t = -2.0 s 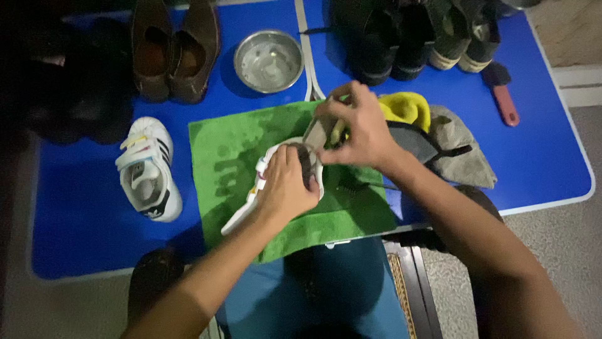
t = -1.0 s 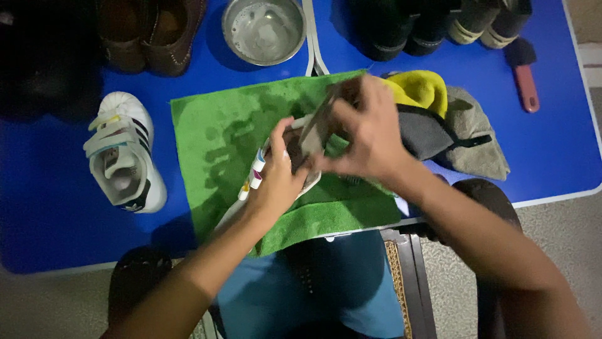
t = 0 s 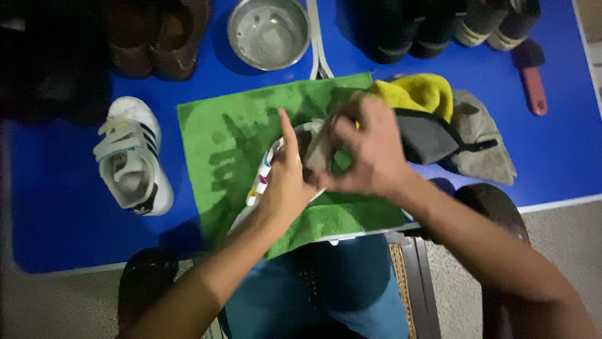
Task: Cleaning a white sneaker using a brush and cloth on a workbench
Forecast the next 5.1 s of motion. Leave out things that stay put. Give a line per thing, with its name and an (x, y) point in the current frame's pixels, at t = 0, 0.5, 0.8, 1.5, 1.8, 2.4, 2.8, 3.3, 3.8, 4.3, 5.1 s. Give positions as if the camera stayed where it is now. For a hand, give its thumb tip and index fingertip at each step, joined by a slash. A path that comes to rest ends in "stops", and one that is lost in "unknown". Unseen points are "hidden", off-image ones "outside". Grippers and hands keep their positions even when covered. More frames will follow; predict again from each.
white sneaker with black stripes and colored straps: (276, 168) (271, 170) (268, 179) (267, 182) (271, 181) (273, 181) (268, 184) (261, 192) (255, 190) (258, 191) (263, 183)
wooden scrub brush: (322, 146) (324, 148) (320, 147) (322, 151) (328, 153) (344, 131) (326, 140) (302, 139) (296, 149) (298, 159) (321, 133)
left hand: (317, 176)/(279, 115) (322, 180)/(275, 113) (312, 187)/(281, 121) (309, 189)/(299, 151) (309, 188)/(299, 149) (310, 187)/(302, 149) (311, 186)/(299, 149) (307, 185)/(257, 123) (309, 184)/(265, 116) (312, 185)/(261, 119) (307, 184)/(269, 117)
right hand: (317, 171)/(338, 138) (326, 183)/(342, 150) (326, 181)/(341, 148) (328, 183)/(345, 154) (328, 188)/(344, 151) (340, 164)/(363, 129) (322, 168)/(345, 133) (296, 172)/(307, 123) (298, 184)/(299, 138) (302, 199)/(298, 146) (322, 169)/(325, 119)

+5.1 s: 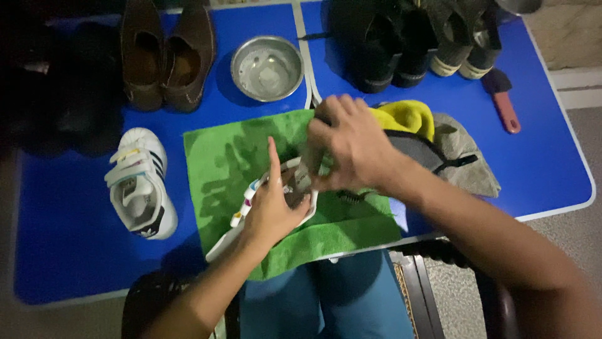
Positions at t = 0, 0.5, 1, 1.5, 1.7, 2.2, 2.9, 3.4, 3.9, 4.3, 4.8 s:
wooden scrub brush: (315, 151) (328, 150) (324, 163) (321, 165) (331, 143) (302, 153) (296, 164) (296, 170) (306, 168) (312, 157) (318, 143)
right hand: (317, 183)/(318, 138) (325, 181)/(343, 144) (326, 197)/(344, 154) (325, 198)/(344, 170) (329, 172)/(353, 149) (305, 185)/(313, 147) (308, 192)/(291, 153) (297, 203)/(304, 165) (319, 208)/(317, 169) (318, 179)/(337, 156) (318, 168)/(336, 145)

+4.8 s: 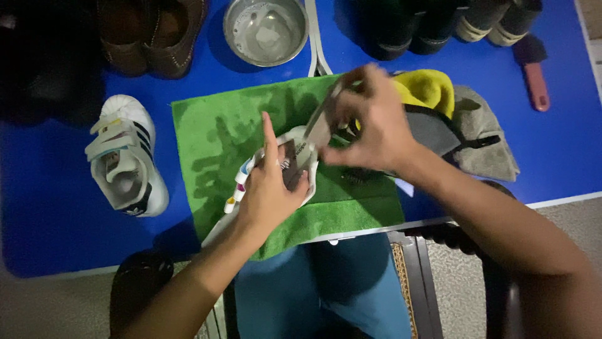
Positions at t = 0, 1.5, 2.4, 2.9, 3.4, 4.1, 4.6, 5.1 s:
white sneaker with black stripes and colored straps: (263, 177) (260, 175) (261, 177) (260, 177) (267, 177) (279, 169) (282, 177) (282, 182)
wooden scrub brush: (322, 120) (318, 124) (313, 131) (316, 133) (329, 109) (338, 109) (359, 114) (359, 128)
left hand: (304, 174)/(266, 112) (301, 175)/(260, 113) (300, 173)/(260, 113) (302, 176)/(261, 114) (304, 173)/(260, 112) (303, 182)/(283, 134) (302, 197)/(286, 161) (309, 203)/(308, 163)
right hand: (321, 148)/(343, 122) (318, 156)/(341, 120) (313, 156)/(332, 123) (323, 166)/(343, 128) (321, 146)/(345, 107) (346, 136)/(342, 87) (359, 158)/(369, 98) (363, 173)/(378, 120)

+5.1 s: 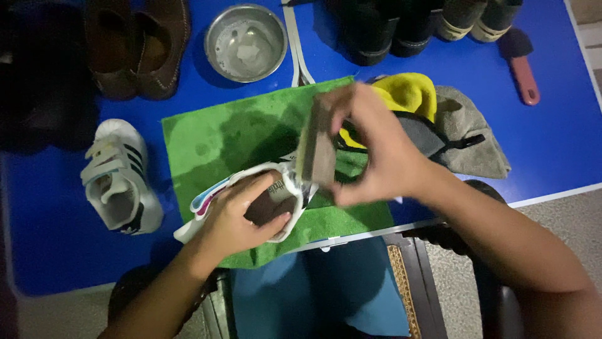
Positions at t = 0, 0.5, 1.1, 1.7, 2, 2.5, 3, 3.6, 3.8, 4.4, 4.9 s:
white sneaker with black stripes and colored straps: (259, 196) (255, 193) (256, 185) (255, 179) (258, 181) (258, 178) (260, 179) (253, 181) (254, 183) (263, 203) (264, 208)
wooden scrub brush: (317, 143) (313, 150) (318, 135) (317, 151) (318, 160) (325, 147) (325, 129) (312, 154) (321, 139) (324, 175) (315, 163)
left hand: (286, 214)/(282, 175) (288, 209)/(283, 180) (290, 199)/(284, 173) (289, 198)/(279, 179) (295, 203)/(288, 189) (291, 202)/(282, 184) (284, 199)/(271, 182) (273, 204)/(262, 174) (273, 208)/(258, 172) (285, 226)/(284, 196) (275, 215)/(280, 170)
right hand: (325, 186)/(334, 135) (323, 192)/(335, 144) (318, 171)/(346, 127) (331, 187)/(344, 144) (335, 201)/(345, 149) (334, 193)/(352, 147) (328, 156)/(353, 126) (323, 201)/(342, 153) (322, 187)/(352, 141) (343, 228)/(354, 167) (334, 201)/(344, 156)

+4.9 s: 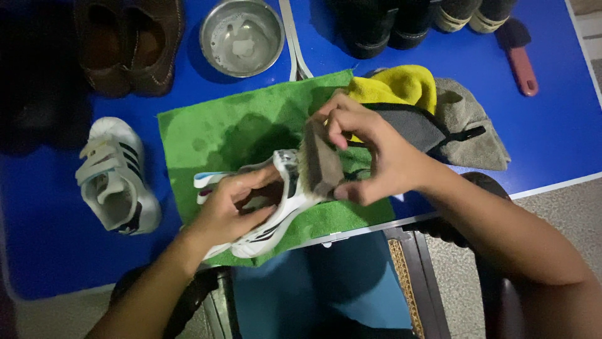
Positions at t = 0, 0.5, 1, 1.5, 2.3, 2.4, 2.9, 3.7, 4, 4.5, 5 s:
white sneaker with black stripes and colored straps: (266, 205) (264, 203) (275, 209) (276, 201) (273, 190) (269, 190) (269, 193) (273, 192) (273, 191) (268, 186) (277, 195)
wooden scrub brush: (320, 158) (327, 160) (334, 142) (326, 159) (333, 132) (327, 159) (330, 161) (334, 147) (332, 133) (328, 129) (324, 129)
left hand: (278, 212)/(283, 166) (262, 216)/(258, 178) (266, 221)/(265, 180) (279, 226)/(280, 178) (266, 208)/(269, 169) (268, 206)/(272, 168) (273, 208)/(271, 171) (269, 209)/(272, 168) (271, 202)/(274, 168) (263, 185)/(268, 158) (271, 202)/(276, 170)
right hand: (340, 197)/(350, 150) (356, 199)/(358, 149) (349, 185)/(362, 140) (343, 204)/(357, 152) (346, 176)/(362, 129) (345, 206)/(355, 152) (355, 204)/(361, 154) (358, 181)/(362, 138) (341, 169)/(358, 131) (332, 165)/(358, 119) (331, 163)/(353, 117)

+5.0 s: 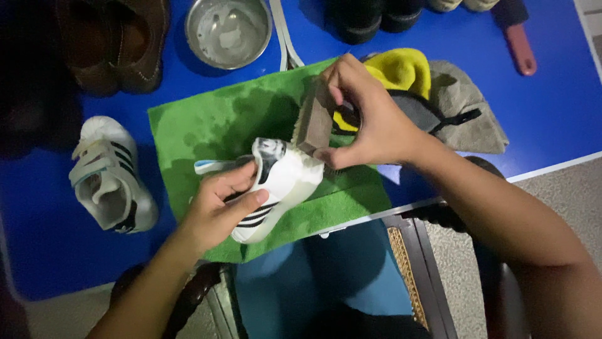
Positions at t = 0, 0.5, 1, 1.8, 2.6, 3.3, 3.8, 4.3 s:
white sneaker with black stripes and colored straps: (271, 188) (274, 195) (275, 199) (272, 204) (266, 195) (270, 201) (277, 208) (277, 207)
wooden scrub brush: (312, 119) (307, 125) (299, 125) (307, 145) (308, 189) (317, 189) (335, 194) (337, 184)
left hand: (265, 196)/(269, 163) (278, 203)/(283, 169) (281, 209)/(284, 175) (286, 221)/(288, 183) (301, 220)/(308, 185) (308, 227)/(327, 197) (324, 227)/(334, 197) (324, 225)/(329, 215)
right hand: (322, 153)/(341, 105) (316, 159)/(339, 110) (309, 157)/(336, 108) (325, 181)/(340, 138) (317, 230)/(328, 180) (349, 242)/(336, 183) (370, 228)/(357, 178) (380, 223)/(363, 171)

